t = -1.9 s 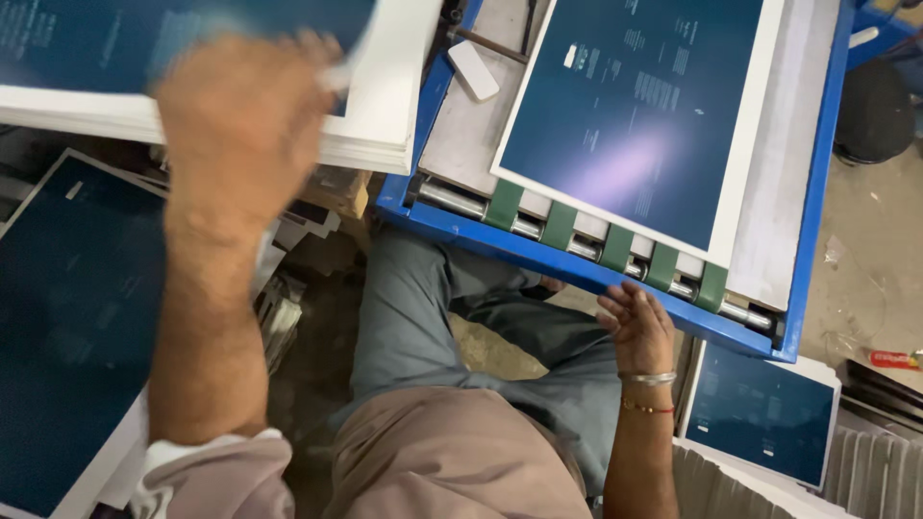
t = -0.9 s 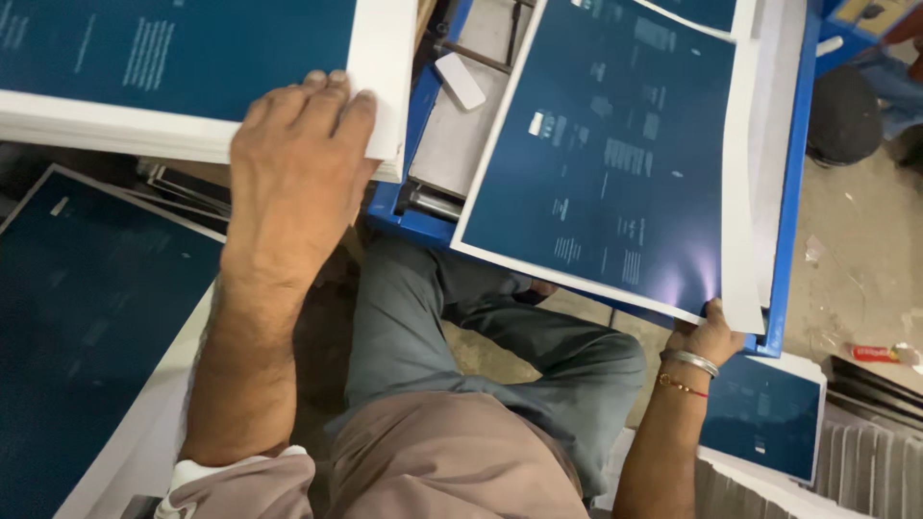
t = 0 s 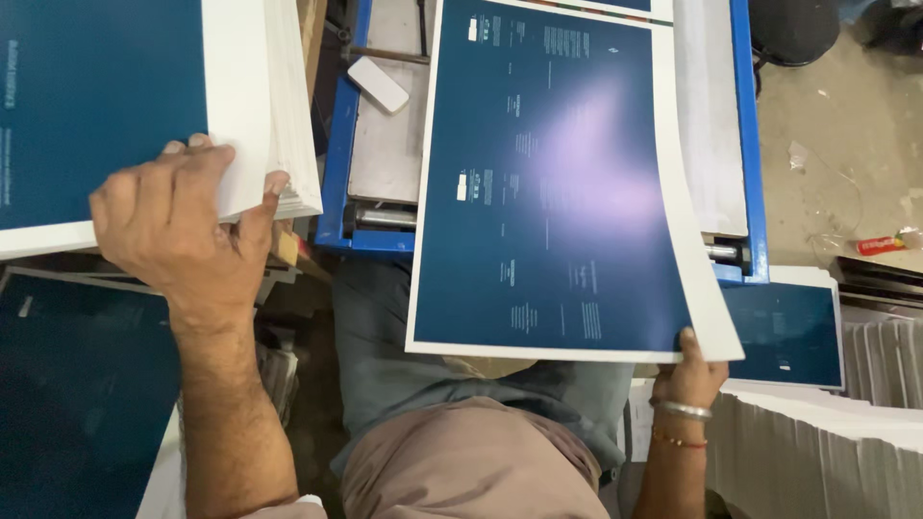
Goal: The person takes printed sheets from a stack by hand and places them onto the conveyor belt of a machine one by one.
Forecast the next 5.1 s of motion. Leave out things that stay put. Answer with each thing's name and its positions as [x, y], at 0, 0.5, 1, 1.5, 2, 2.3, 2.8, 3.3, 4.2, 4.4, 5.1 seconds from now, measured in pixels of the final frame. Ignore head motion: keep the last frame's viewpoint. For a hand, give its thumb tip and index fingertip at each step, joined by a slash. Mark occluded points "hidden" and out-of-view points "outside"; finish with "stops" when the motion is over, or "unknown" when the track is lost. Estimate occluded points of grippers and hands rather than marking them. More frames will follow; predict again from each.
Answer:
blue printed sheet with white border: [555, 180] [539, 135] outside outside outside outside outside outside outside outside hidden
blue printed sheet with white border: [115, 101] [73, 102] [16, 94] [228, 169] [525, 126] [562, 147] [546, 190] [553, 184] [559, 81] stops
blue printed sheet with white border: hidden hidden hidden outside outside outside outside outside [10, 30] [24, 27] [243, 106]
left hand: [281, 188]/[218, 157] [271, 189]/[185, 150] [183, 155]/[149, 114] [511, 305]/[498, 228] [272, 206]/[224, 140] [240, 207]/[213, 172] [255, 185]/[190, 172] [258, 196]/[194, 177] [233, 211]/[164, 164] [214, 241]/[168, 171] [492, 347]/[476, 265]
right hand: [685, 328]/[696, 316] [664, 263]/[653, 253] [603, 274]/[584, 269] [547, 235]/[530, 212] [668, 249]/[682, 229] [689, 280]/[699, 269] [681, 342]/[687, 332] [688, 320]/[694, 308] [607, 298]/[589, 295] [584, 290]/[563, 284] [555, 234]/[542, 219]

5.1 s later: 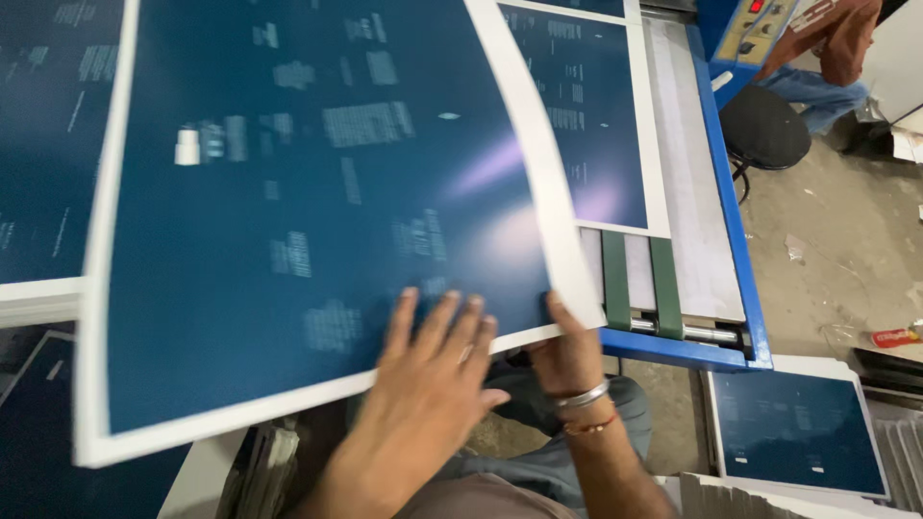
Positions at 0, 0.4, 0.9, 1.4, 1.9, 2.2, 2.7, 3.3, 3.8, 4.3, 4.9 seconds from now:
blue printed sheet with white border: [332, 195] [524, 191] [549, 242] [560, 223] [555, 187] [529, 82] stops
blue printed sheet with white border: [52, 144] [52, 144] [52, 144] [201, 158] [191, 149] [171, 142] [172, 157] [470, 200] [570, 210] [547, 268] [544, 207]
left hand: [499, 394]/[484, 319] [296, 271]/[265, 222] [271, 290]/[239, 244] [275, 278]/[235, 252] [276, 269]/[236, 245] [223, 255]/[196, 227] [284, 239]/[273, 211] [382, 316]/[356, 258] [280, 269]/[259, 236] [283, 249]/[242, 231] [286, 256]/[248, 234]
right hand: [556, 295]/[544, 282] [663, 321]/[675, 309] [692, 388]/[698, 381] [690, 376]/[699, 369] [653, 332]/[639, 329] [637, 348]/[621, 344] [567, 317]/[545, 300] [627, 294]/[635, 274] [683, 336]/[696, 325] [682, 413]/[694, 402] [664, 326]/[671, 313]

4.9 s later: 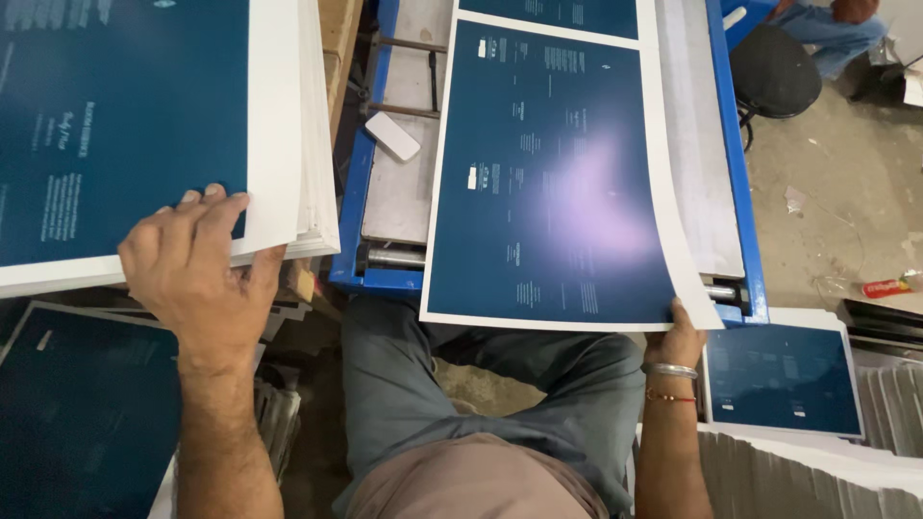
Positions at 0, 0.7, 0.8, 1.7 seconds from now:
blue printed sheet with white border: [555, 176] [559, 112] stops
blue printed sheet with white border: [137, 123] [157, 64] [181, 81] [429, 133]
left hand: [282, 231]/[240, 206] [177, 233]/[164, 194] [195, 249]/[182, 214] [354, 343]/[343, 273]
right hand: [676, 301]/[684, 287] [624, 320]/[611, 312] [609, 320]/[597, 311] [618, 257]/[617, 245]

